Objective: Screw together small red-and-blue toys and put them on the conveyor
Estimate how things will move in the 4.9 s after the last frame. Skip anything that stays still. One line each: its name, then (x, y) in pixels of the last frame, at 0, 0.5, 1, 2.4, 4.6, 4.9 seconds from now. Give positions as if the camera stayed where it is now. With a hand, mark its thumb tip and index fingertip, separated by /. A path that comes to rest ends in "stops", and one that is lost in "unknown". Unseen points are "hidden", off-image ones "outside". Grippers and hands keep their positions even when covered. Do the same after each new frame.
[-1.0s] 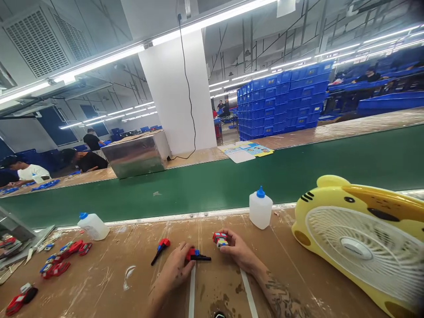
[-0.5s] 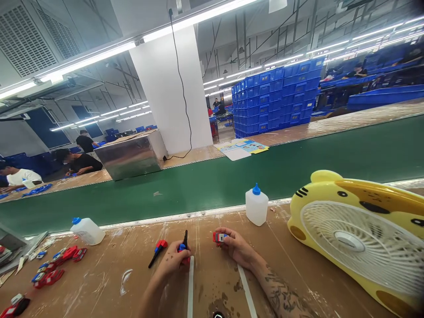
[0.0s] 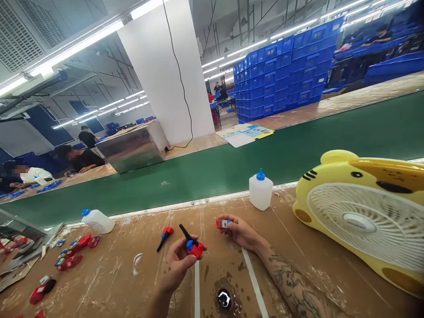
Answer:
red-and-blue toy part with black rod: (192, 245) (225, 297) (227, 290) (225, 204) (209, 184) (209, 184)
small red, white and blue toy body: (223, 224) (227, 224) (228, 223) (231, 213) (213, 187) (213, 187)
left hand: (195, 257)/(196, 239) (209, 308)/(230, 317) (209, 299)/(227, 301) (233, 217)/(227, 208) (206, 220)/(211, 217) (199, 213)/(209, 212)
right hand: (227, 225)/(220, 218) (226, 226)/(220, 218) (225, 229)/(220, 220) (228, 223)/(225, 211) (219, 228)/(220, 223) (217, 225)/(218, 224)

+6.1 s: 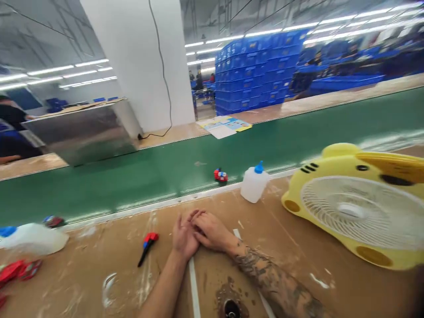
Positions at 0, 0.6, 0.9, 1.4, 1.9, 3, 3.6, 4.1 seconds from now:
left hand: (182, 212)/(196, 210) (176, 212)/(193, 210) (176, 212)/(193, 210) (172, 213)/(193, 208) (177, 212)/(197, 210) (189, 216)/(199, 214) (192, 219)/(200, 217) (192, 219)/(200, 218)
right hand: (194, 232)/(194, 229) (194, 234)/(196, 232) (197, 234)/(198, 236) (197, 229)/(196, 232) (199, 227)/(198, 231) (223, 232)/(224, 231) (319, 274)/(331, 241) (339, 290)/(329, 253)

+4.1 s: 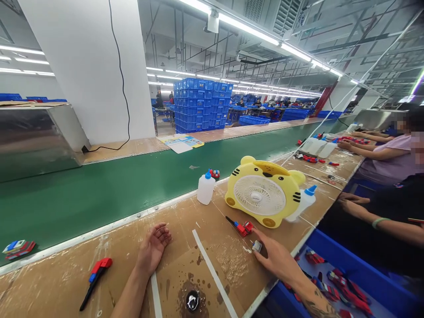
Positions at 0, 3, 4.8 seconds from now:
small gray square piece: (257, 246) outside outside
left hand: (156, 227)/(164, 225) (159, 223)/(166, 227) (130, 267)/(128, 251)
right hand: (257, 250)/(252, 228) (85, 228)/(91, 225) (166, 227)/(170, 227)

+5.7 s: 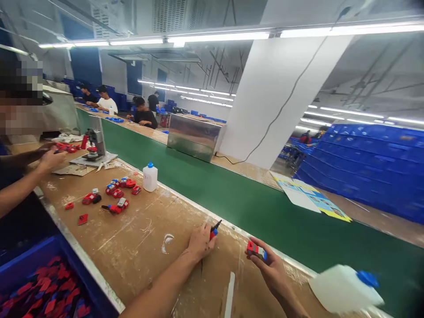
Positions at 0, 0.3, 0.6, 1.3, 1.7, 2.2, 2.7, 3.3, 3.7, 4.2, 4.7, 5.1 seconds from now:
red-and-blue toy part with black rod: (213, 231) (220, 236) (256, 286) outside outside (292, 277) (299, 278) (277, 237) (256, 216) (260, 220) (274, 228) (274, 228)
small red, white and blue toy body: (256, 251) (301, 289) (297, 281) (309, 289) (313, 291) (313, 289) (307, 292) (281, 248) (271, 238) (261, 229) (278, 236) (278, 236)
left hand: (215, 238)/(214, 231) (222, 243)/(222, 234) (244, 290)/(246, 275) outside outside (278, 276)/(265, 257) (286, 279)/(274, 266) (273, 248)/(264, 231) (246, 222)/(242, 213) (253, 226)/(242, 207) (226, 266)/(223, 249) (238, 266)/(235, 253)
right hand: (251, 255)/(250, 241) (299, 280)/(286, 269) (296, 278)/(286, 265) (301, 289)/(291, 271) (301, 290)/(292, 272) (299, 288)/(289, 269) (278, 289)/(282, 270) (279, 278)/(292, 265) (278, 279)/(284, 267) (278, 277)/(278, 271) (286, 279)/(278, 278) (281, 276)/(274, 277)

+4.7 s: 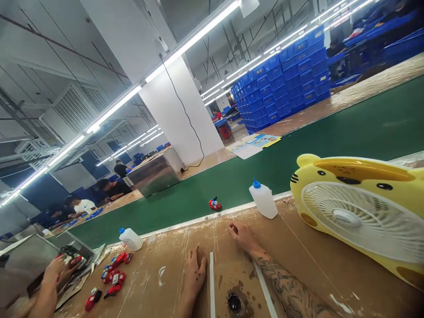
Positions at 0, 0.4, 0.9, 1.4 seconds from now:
left hand: (202, 256)/(199, 245) (206, 248)/(205, 240) (227, 242)/(221, 250) (222, 238)/(218, 247)
right hand: (230, 229)/(229, 232) (229, 229)/(229, 233) (230, 246)/(236, 254) (221, 242)/(229, 251)

